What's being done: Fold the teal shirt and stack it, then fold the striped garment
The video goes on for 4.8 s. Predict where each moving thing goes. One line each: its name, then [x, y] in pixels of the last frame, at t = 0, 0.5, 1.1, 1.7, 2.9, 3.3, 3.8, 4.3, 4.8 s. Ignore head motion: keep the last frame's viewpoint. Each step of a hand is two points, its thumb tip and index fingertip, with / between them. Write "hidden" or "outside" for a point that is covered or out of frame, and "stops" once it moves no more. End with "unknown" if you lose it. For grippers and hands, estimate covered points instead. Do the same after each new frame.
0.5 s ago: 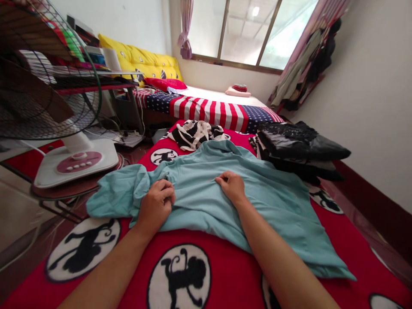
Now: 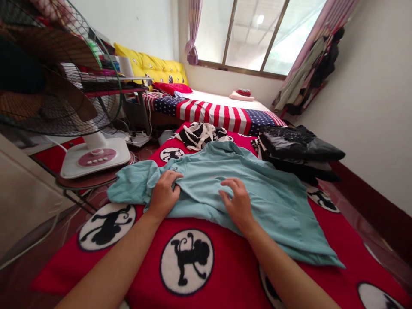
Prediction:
teal hooded shirt: [216, 189] [220, 191] [224, 193] [219, 189] [219, 190] [220, 186] [215, 187] stops
left hand: [176, 185]/[184, 178] [173, 216]/[183, 216] [218, 196]/[227, 196] [211, 185]/[205, 183] [209, 185]/[211, 181] [225, 201]/[229, 192] [228, 206]/[232, 193] [228, 206]/[231, 192] [232, 215]/[234, 195]
right hand: [222, 191]/[221, 186] [237, 227]/[231, 228] [228, 230]/[229, 230] [231, 207]/[231, 214] [234, 188]/[231, 180] [234, 193]/[230, 193] [310, 215]/[316, 219] [308, 221]/[312, 222] [313, 226]/[315, 221]

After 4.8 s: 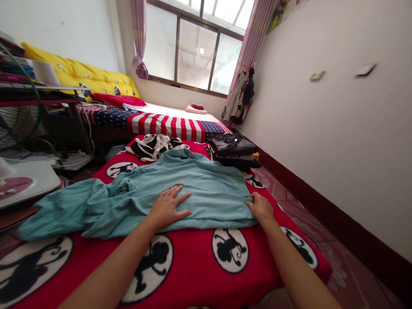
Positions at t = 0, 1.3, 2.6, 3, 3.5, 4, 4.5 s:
teal hooded shirt: [173, 192] [175, 192] [182, 190] [182, 191] [182, 191] [177, 192] [177, 192]
left hand: [190, 211]/[190, 193] [191, 214]/[191, 194] [104, 199]/[108, 197] [107, 220]/[97, 225] [113, 218]/[105, 215] [123, 206]/[130, 197] [134, 207]/[140, 209]
right hand: [248, 200]/[249, 197] [223, 204]/[224, 203] [198, 206]/[198, 193] stops

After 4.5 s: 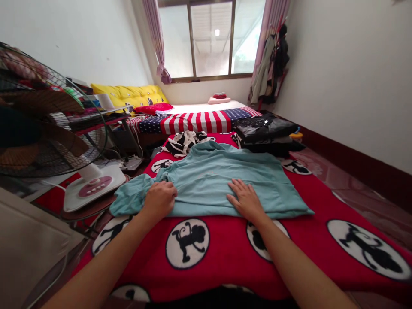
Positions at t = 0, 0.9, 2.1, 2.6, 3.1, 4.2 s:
teal hooded shirt: [207, 183] [208, 183] [205, 183] [209, 203] [212, 214] [214, 206]
left hand: [174, 196]/[179, 198] [199, 190]/[199, 188] [153, 209]/[173, 199] [128, 231]/[157, 230] [152, 245]/[161, 227] [215, 140]/[213, 142]
right hand: [228, 195]/[228, 184] [229, 196]/[228, 185] [298, 213]/[273, 197] [329, 232]/[291, 215] [321, 232]/[300, 224] [271, 173]/[274, 163]

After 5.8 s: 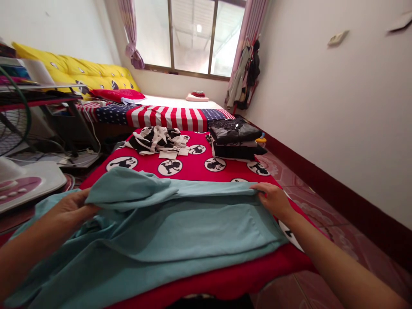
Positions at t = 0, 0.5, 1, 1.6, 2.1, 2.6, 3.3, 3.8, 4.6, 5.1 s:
teal hooded shirt: [154, 232] [159, 230] [160, 229] [158, 228] [162, 224] [167, 222] [159, 224] [156, 224] [161, 225] [159, 226]
left hand: [114, 196]/[126, 188] [169, 194]/[176, 194] [195, 202]/[199, 188] [199, 212]/[200, 203] [199, 212]/[200, 203] [198, 209]/[200, 202] [191, 199]/[194, 194] [198, 203]/[199, 201] [214, 222]/[207, 223] [210, 222]/[211, 212]
right hand: [260, 195]/[249, 190] [232, 181]/[223, 176] [209, 200]/[218, 185] [268, 205]/[266, 204] [264, 220]/[267, 220] [270, 270]/[262, 267] [259, 194]/[256, 192] [241, 186]/[243, 178] [264, 211]/[261, 206] [260, 216]/[261, 207]

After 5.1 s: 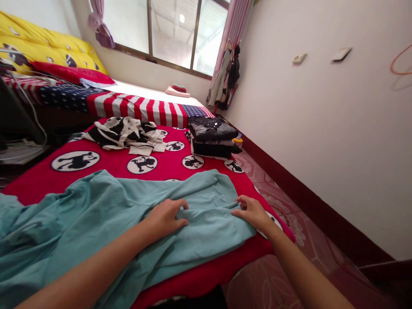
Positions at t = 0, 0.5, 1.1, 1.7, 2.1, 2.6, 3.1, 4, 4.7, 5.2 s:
teal hooded shirt: [126, 230] [125, 230] [124, 229] [121, 231] [123, 231] [125, 232] [135, 245] [139, 236] [133, 238] [130, 238]
left hand: [185, 220]/[186, 210] [185, 216]/[185, 208] [167, 199]/[169, 189] [163, 196]/[170, 193] [163, 209]/[173, 208] [175, 215]/[180, 212] [176, 218]/[180, 209] [105, 170]/[103, 174] [90, 182]/[95, 179] [87, 186]/[92, 181]
right hand: [233, 210]/[234, 202] [248, 234]/[241, 209] [217, 180]/[211, 178] [224, 184]/[222, 179] [241, 206]/[227, 202] [217, 212]/[211, 207] [195, 198]/[196, 184] [184, 203]/[184, 189] [121, 245]/[95, 242] [93, 258]/[76, 272]

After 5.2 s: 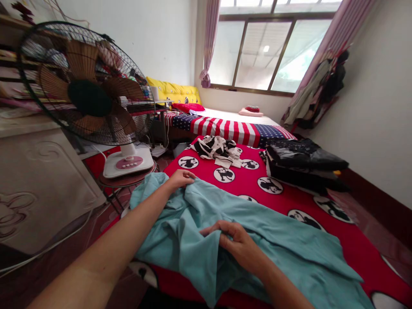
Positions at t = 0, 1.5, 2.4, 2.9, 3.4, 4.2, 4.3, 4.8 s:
teal hooded shirt: [220, 235] [220, 238] [226, 240] [227, 241] [221, 236] [213, 235] [212, 234] [209, 231]
left hand: [195, 182]/[196, 179] [209, 181]/[212, 179] [210, 199]/[210, 196] [208, 197]/[207, 199] [203, 204]/[193, 206] [208, 200]/[204, 202] [208, 199]/[204, 202] [224, 209]/[224, 200]
right hand: [211, 236]/[201, 239] [229, 236]/[227, 229] [327, 232]/[318, 214] unknown

